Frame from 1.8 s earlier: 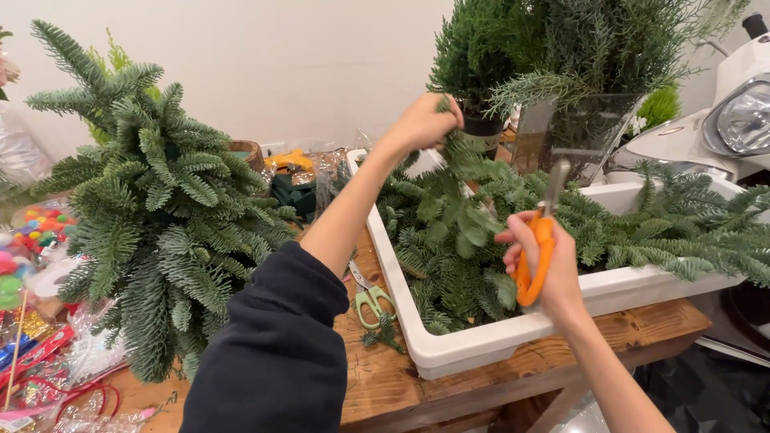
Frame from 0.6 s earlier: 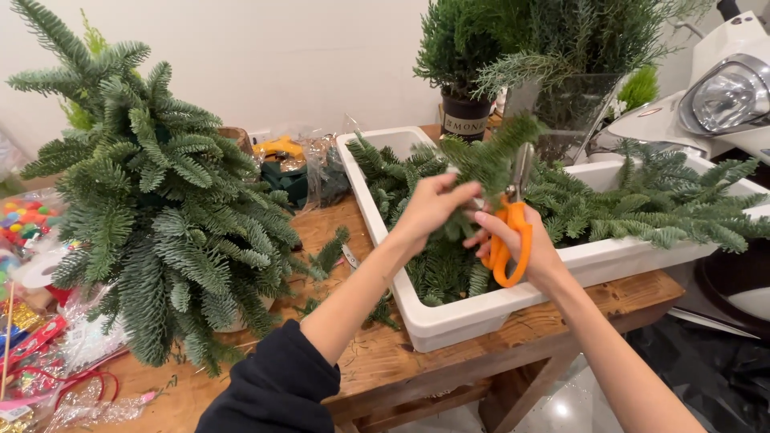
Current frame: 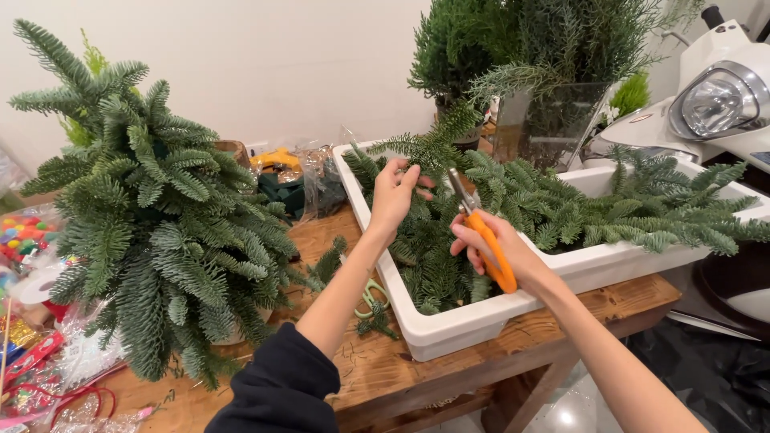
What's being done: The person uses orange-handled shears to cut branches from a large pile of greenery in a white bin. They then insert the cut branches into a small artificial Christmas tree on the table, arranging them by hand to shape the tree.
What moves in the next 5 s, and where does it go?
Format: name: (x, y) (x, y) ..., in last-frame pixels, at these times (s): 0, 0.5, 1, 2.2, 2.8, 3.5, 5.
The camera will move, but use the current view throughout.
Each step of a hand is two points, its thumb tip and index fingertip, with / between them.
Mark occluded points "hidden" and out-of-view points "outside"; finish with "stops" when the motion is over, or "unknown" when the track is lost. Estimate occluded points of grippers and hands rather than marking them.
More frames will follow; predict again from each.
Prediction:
orange-handled shears: (480, 231) (494, 221) (618, 183) outside outside outside (505, 183)
small fir sprig: (427, 147) (418, 183) (426, 188) hidden hidden hidden hidden
large fir branch: (590, 210) (590, 210) (577, 198) (610, 182) (653, 118) (516, 125) (464, 226)
left hand: (415, 167)/(417, 164) (423, 193)/(399, 188) (422, 205)/(405, 191) (441, 198)/(435, 182) (524, 179)/(524, 131) (473, 139)/(459, 140) (405, 185)/(402, 177)
right hand: (454, 225)/(452, 223) (464, 219)/(466, 204) (607, 197)/(611, 175) (753, 163)/outside outside (734, 139)/(769, 131) (495, 207)/(487, 186)

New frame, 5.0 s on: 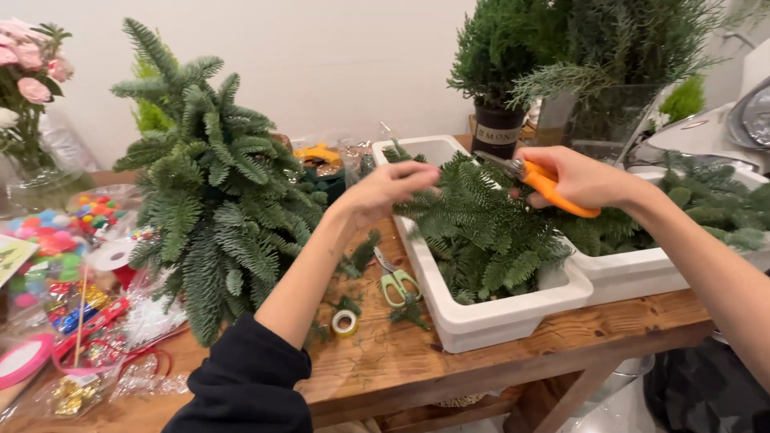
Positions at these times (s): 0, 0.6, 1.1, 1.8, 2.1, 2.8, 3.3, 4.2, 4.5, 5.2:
orange-handled shears: (539, 182) (513, 213) (508, 218) (516, 226) (525, 230) (530, 235) (543, 231) (544, 227) (541, 226) (538, 231)
large fir branch: (499, 214) (483, 223) (488, 220) (495, 212) (501, 212) (504, 214) stops
fir branch tip: hidden (411, 214) (418, 213) (413, 205) (423, 197) (434, 201) (437, 194) (440, 192) (441, 190) (443, 200)
left hand: (442, 177)/(438, 171) (423, 217)/(393, 193) (432, 211)/(403, 190) (420, 208)/(414, 193) (436, 205)/(434, 191) (448, 210)/(447, 198) (444, 199)/(453, 190) (438, 196)/(455, 191) (443, 193)/(459, 185) (449, 204)/(462, 192)
right hand: (528, 204)/(521, 183) (498, 219)/(502, 204) (513, 222)/(504, 202) (511, 240)/(514, 223) (505, 249)/(516, 220) (508, 254)/(522, 240) (509, 247)/(536, 241) (513, 243)/(532, 237) (508, 248)/(532, 230) (514, 247)/(527, 243)

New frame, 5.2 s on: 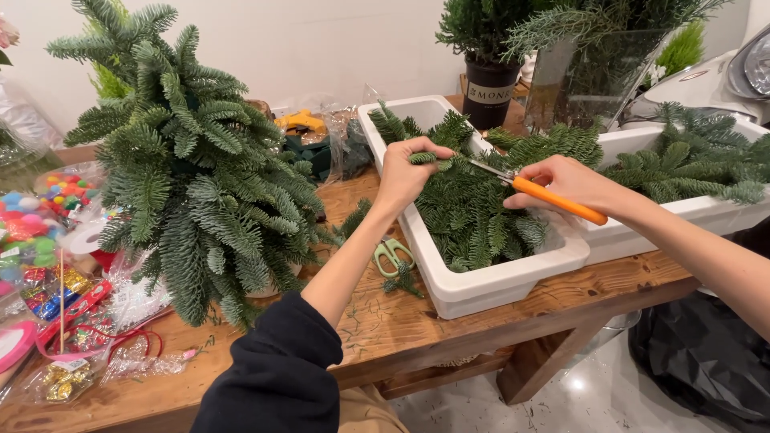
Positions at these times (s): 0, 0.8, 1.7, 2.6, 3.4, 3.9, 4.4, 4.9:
orange-handled shears: (534, 190) (544, 198) (540, 201) (491, 206) (439, 236) stops
large fir branch: (502, 174) (502, 177) (476, 166) stops
fir branch tip: (433, 161) (429, 166) (428, 163) (203, 253) (132, 197) (167, 195) (178, 200) (166, 200)
left hand: (439, 166)/(453, 152) (435, 172)/(444, 156) (435, 169)/(436, 153) (196, 232)/(196, 222) (69, 180)/(80, 188) (177, 210)/(144, 194) (237, 294)/(247, 298) outside
right hand: (508, 208)/(522, 204) (522, 220)/(530, 213) (519, 224)/(530, 216) (490, 224)/(488, 192) (102, 166)/(146, 170) (137, 170)/(158, 181) (155, 176)/(182, 181) (98, 183)/(188, 163)

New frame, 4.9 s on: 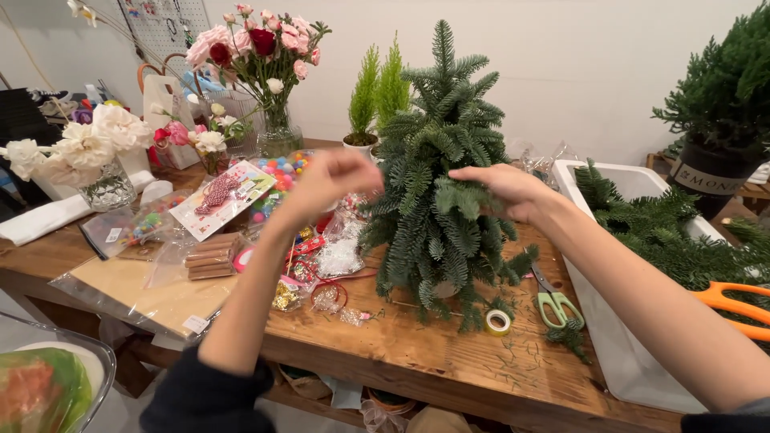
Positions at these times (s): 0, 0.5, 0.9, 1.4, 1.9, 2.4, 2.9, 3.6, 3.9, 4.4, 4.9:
fir branch tip: (462, 196) (462, 178) (457, 190) (453, 194) (445, 191) (443, 183) (446, 182) (446, 186) (444, 184) (450, 189) (450, 189)
left hand: (385, 185)/(388, 181) (400, 45)/(407, 70) (453, 98)/(420, 100) (451, 94)/(423, 101) (448, 97)/(424, 111) (445, 99)/(422, 122) (449, 99)/(430, 117) (453, 100)/(424, 107) (453, 101)/(420, 105) (445, 108)/(428, 80) (440, 188)/(442, 164)
right hand: (444, 172)/(475, 174) (458, 157)/(456, 166) (433, 159)/(467, 166) (449, 168)/(459, 175) (441, 162)/(475, 166) (438, 156)/(477, 159) (427, 148)/(463, 150) (450, 157)/(480, 160) (459, 153)/(469, 157) (509, 183)/(502, 183) (551, 308)/(531, 297)

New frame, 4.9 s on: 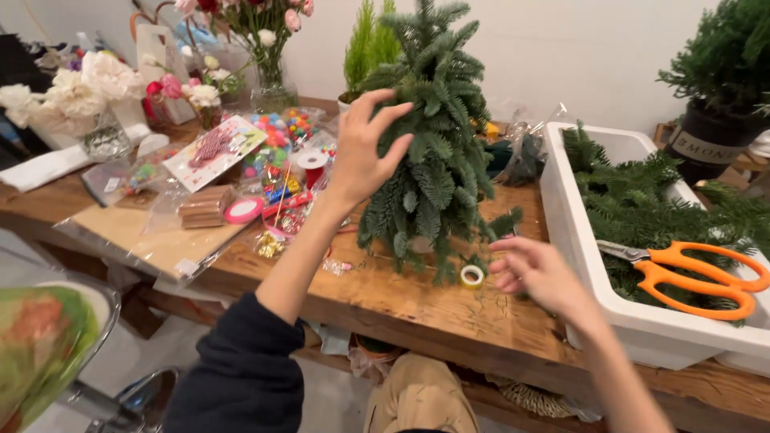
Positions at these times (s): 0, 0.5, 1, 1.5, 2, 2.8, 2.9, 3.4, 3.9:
left hand: (406, 136)/(407, 111) (413, 261)/(406, 236) (452, 285)/(449, 280) (344, 241)/(359, 247) (357, 199)/(368, 197) (370, 216)/(374, 221) (379, 227)/(382, 234) (384, 242)/(387, 251) (347, 225)/(347, 229)
right hand: (510, 257)/(494, 247) (458, 290)/(450, 284) (471, 285)/(464, 275) (482, 243)/(476, 234) (471, 224)/(471, 222) (493, 206)/(482, 206) (493, 196)/(496, 203) (499, 203)/(508, 218) (513, 234)/(518, 210)

